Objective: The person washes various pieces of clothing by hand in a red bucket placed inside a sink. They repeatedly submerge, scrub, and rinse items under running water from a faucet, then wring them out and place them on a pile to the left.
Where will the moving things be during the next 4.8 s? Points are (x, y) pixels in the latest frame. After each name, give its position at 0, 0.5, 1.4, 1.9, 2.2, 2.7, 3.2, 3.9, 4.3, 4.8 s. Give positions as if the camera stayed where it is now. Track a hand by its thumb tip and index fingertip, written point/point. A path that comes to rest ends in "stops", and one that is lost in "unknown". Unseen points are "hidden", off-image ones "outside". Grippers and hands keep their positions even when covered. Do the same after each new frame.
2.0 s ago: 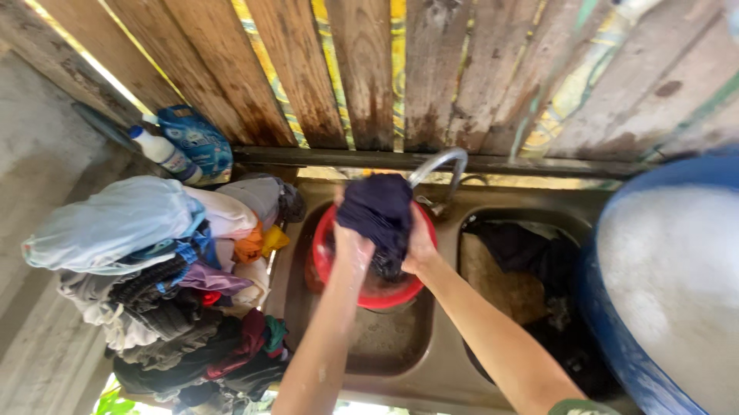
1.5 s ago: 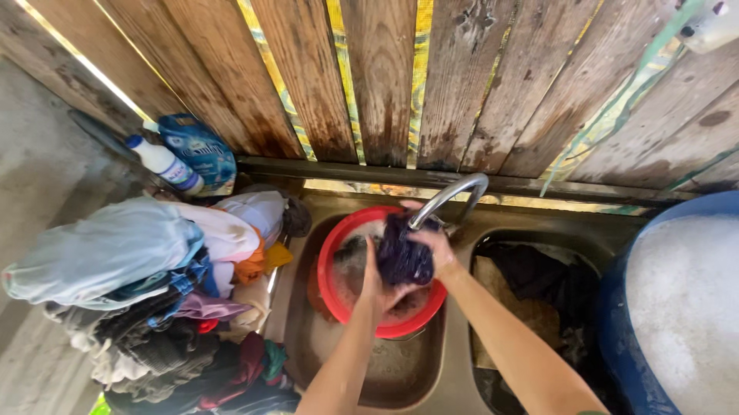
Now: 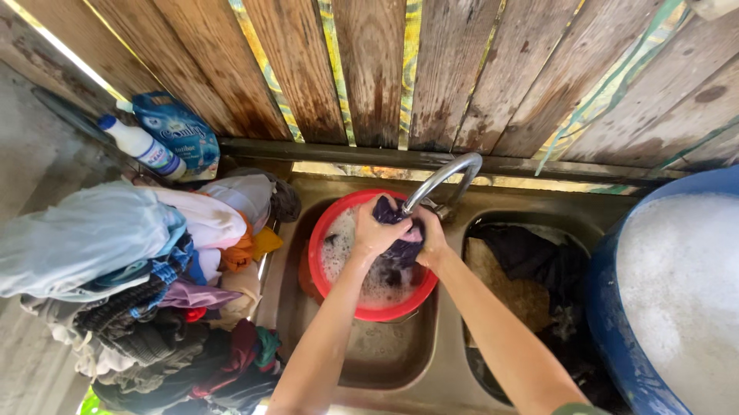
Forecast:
dark purple garment: (400, 233) (397, 225) (292, 253) outside (28, 190) (38, 210) stops
black garment with drawstring: hidden hidden hidden hidden hidden hidden hidden (391, 255) (406, 250) (367, 241)
left hand: (407, 220)/(394, 211) (395, 199)/(387, 200) (281, 235)/(287, 223) outside outside/(19, 225) outside (352, 249)/(347, 229) (379, 261)/(376, 241) (371, 262)/(378, 248) (331, 203)/(324, 197)
right hand: (413, 207)/(402, 212) (418, 196)/(409, 196) (319, 195)/(303, 207) (76, 48)/(77, 95) (80, 111)/(105, 102) (104, 133)/(136, 125) (375, 202)/(375, 202) (395, 238)/(400, 239) (419, 215)/(415, 204) (409, 235)/(413, 213)

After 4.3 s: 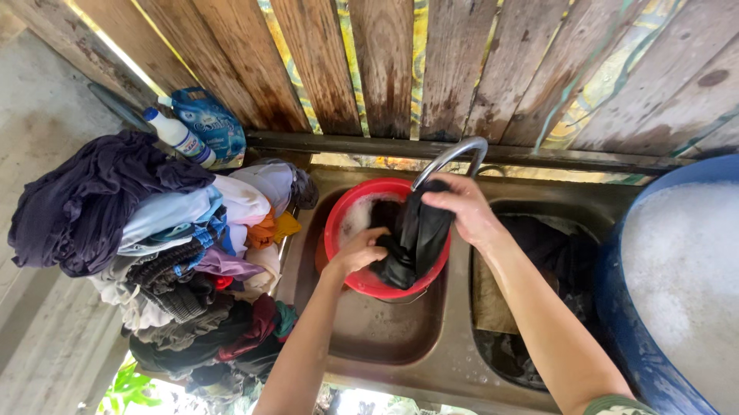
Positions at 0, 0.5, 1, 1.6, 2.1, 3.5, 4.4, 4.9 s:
black garment with drawstring: (416, 236) (379, 227) (387, 225) (386, 248) (377, 223) (371, 210) hidden hidden
left hand: (384, 250)/(391, 238) (347, 192)/(340, 188) (372, 279)/(372, 247) (375, 262)/(369, 242) (385, 283)/(380, 265) (346, 152)/(351, 154) (376, 270)/(365, 247) (387, 267)/(380, 257)
right hand: (427, 199)/(423, 190) (418, 220)/(422, 200) (401, 289)/(393, 257) (387, 264)/(391, 244) (394, 283)/(404, 263) (393, 232)/(399, 224) (393, 275)/(387, 241) (397, 267)/(397, 247)

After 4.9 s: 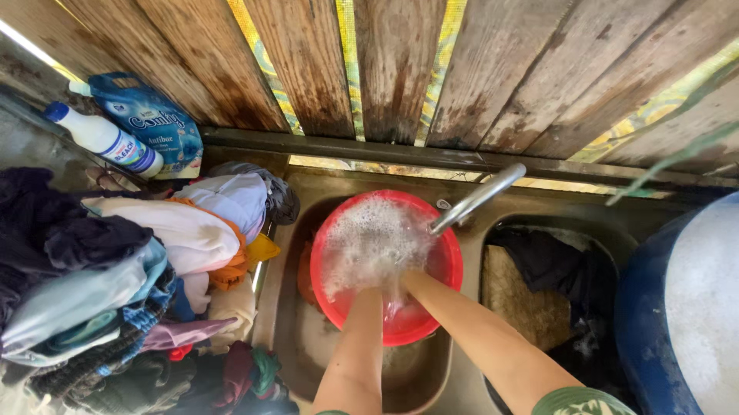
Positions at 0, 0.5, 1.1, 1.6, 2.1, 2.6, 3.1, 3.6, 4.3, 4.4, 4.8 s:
black garment with drawstring: hidden (396, 266) (420, 266) (455, 276) (467, 295) (416, 314) (412, 268) (383, 259) (426, 252) (418, 248) (397, 243)
left hand: (372, 278)/(364, 265) (358, 259)/(350, 256) (441, 230)/(422, 212) (398, 318)/(365, 231) (373, 237)/(363, 214) (407, 259)/(401, 218) (380, 271)/(359, 235) (356, 224)/(356, 211) (362, 220)/(398, 222) (362, 212)/(384, 208) (375, 228)/(374, 205)
right hand: (384, 280)/(384, 257) (398, 241)/(401, 229) (403, 242)/(408, 225) (474, 213)/(455, 210) (518, 217)/(493, 211) (399, 264)/(401, 216) (455, 214)/(429, 208) (435, 245)/(381, 239) (434, 223)/(442, 206) (434, 216)/(440, 207) (407, 200)/(386, 214)

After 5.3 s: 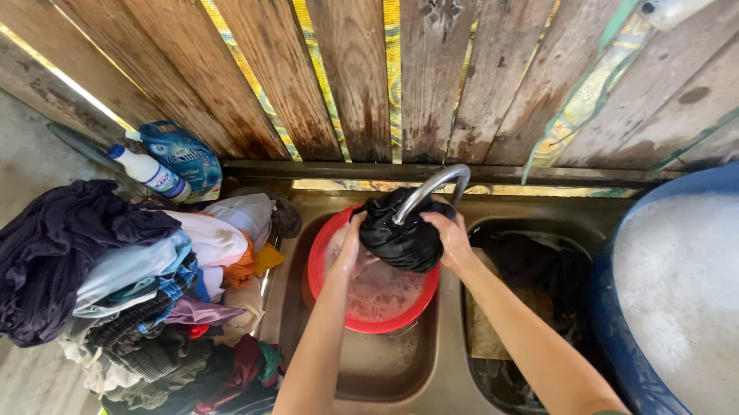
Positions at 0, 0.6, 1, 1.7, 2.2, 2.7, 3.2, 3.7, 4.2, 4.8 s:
black garment with drawstring: (402, 233) (390, 265) (322, 227) (221, 187) (229, 193) stops
navy garment with green trim: hidden hidden hidden hidden hidden hidden (390, 267) (387, 268) (379, 268) (370, 268)
left hand: (358, 217)/(377, 213) (375, 237)/(373, 227) (283, 217)/(282, 211) (295, 220)/(264, 198) (331, 233)/(323, 224) (376, 270)/(371, 258) (372, 246)/(374, 241) (370, 281)/(362, 259) (373, 289)/(364, 279) (370, 241)/(372, 229)
right hand: (425, 217)/(421, 203) (410, 226)/(395, 235) (364, 184)/(341, 189) (267, 164)/(286, 188) (323, 200)/(330, 206) (384, 266)/(387, 256) (401, 230)/(395, 240) (426, 261)/(410, 246) (388, 287)/(376, 266) (381, 279)/(369, 249)

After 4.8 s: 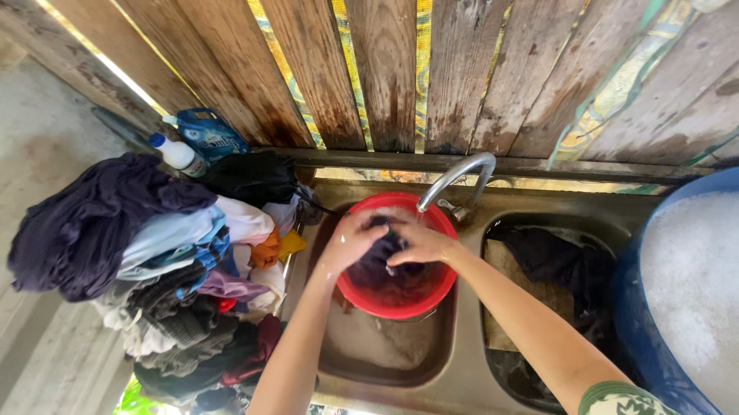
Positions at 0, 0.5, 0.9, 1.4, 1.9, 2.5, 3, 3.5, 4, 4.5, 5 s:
navy garment with green trim: (383, 256) (396, 260) (419, 210) (398, 233) (407, 230) (407, 221) (416, 229) (411, 226) (275, 149) (225, 169) (237, 168)
left hand: (385, 229)/(387, 218) (367, 281)/(342, 221) (369, 241)/(351, 213) (358, 222)/(366, 206) (386, 219)/(402, 217) (411, 222)/(397, 200) (401, 207)/(411, 208) (415, 223)/(406, 199) (301, 162)/(241, 132) (300, 220)/(280, 190) (334, 210)/(326, 183)
right hand: (393, 267)/(382, 238) (387, 223)/(381, 216) (488, 140)/(461, 142) (438, 213)/(406, 209) (420, 215)/(432, 192) (436, 209)/(416, 205) (426, 221)/(425, 213) (426, 213)/(409, 212) (324, 151)/(310, 149) (261, 194)/(225, 166) (389, 227)/(387, 231)

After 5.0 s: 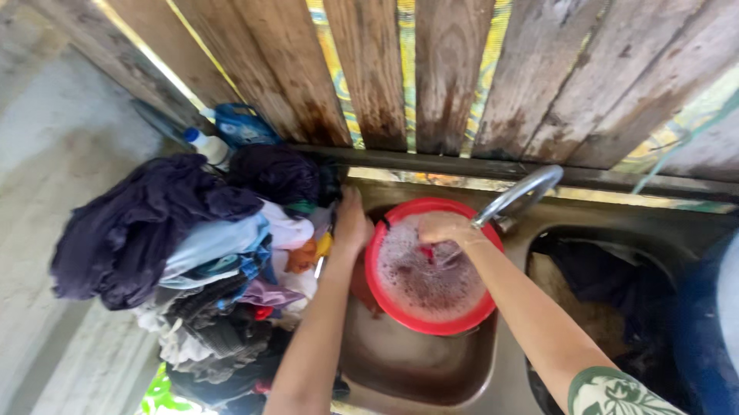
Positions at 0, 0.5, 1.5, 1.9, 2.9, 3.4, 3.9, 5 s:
small blue garment: hidden hidden (429, 284) (427, 264) (419, 268) (415, 271) (438, 265) (458, 242)
left hand: (365, 214)/(357, 186) (356, 257)/(347, 260) (421, 285)/(423, 272) (428, 245)/(428, 233) (427, 290)/(419, 277) (415, 247)/(411, 239) (442, 304)/(424, 240) (428, 219)/(455, 221)
right hand: (422, 233)/(419, 237) (423, 278)/(425, 273) (434, 278)/(430, 260) (451, 260)/(449, 251) (422, 284)/(415, 265) (438, 260)/(432, 235) (437, 251)/(428, 241) (455, 239)/(466, 214)

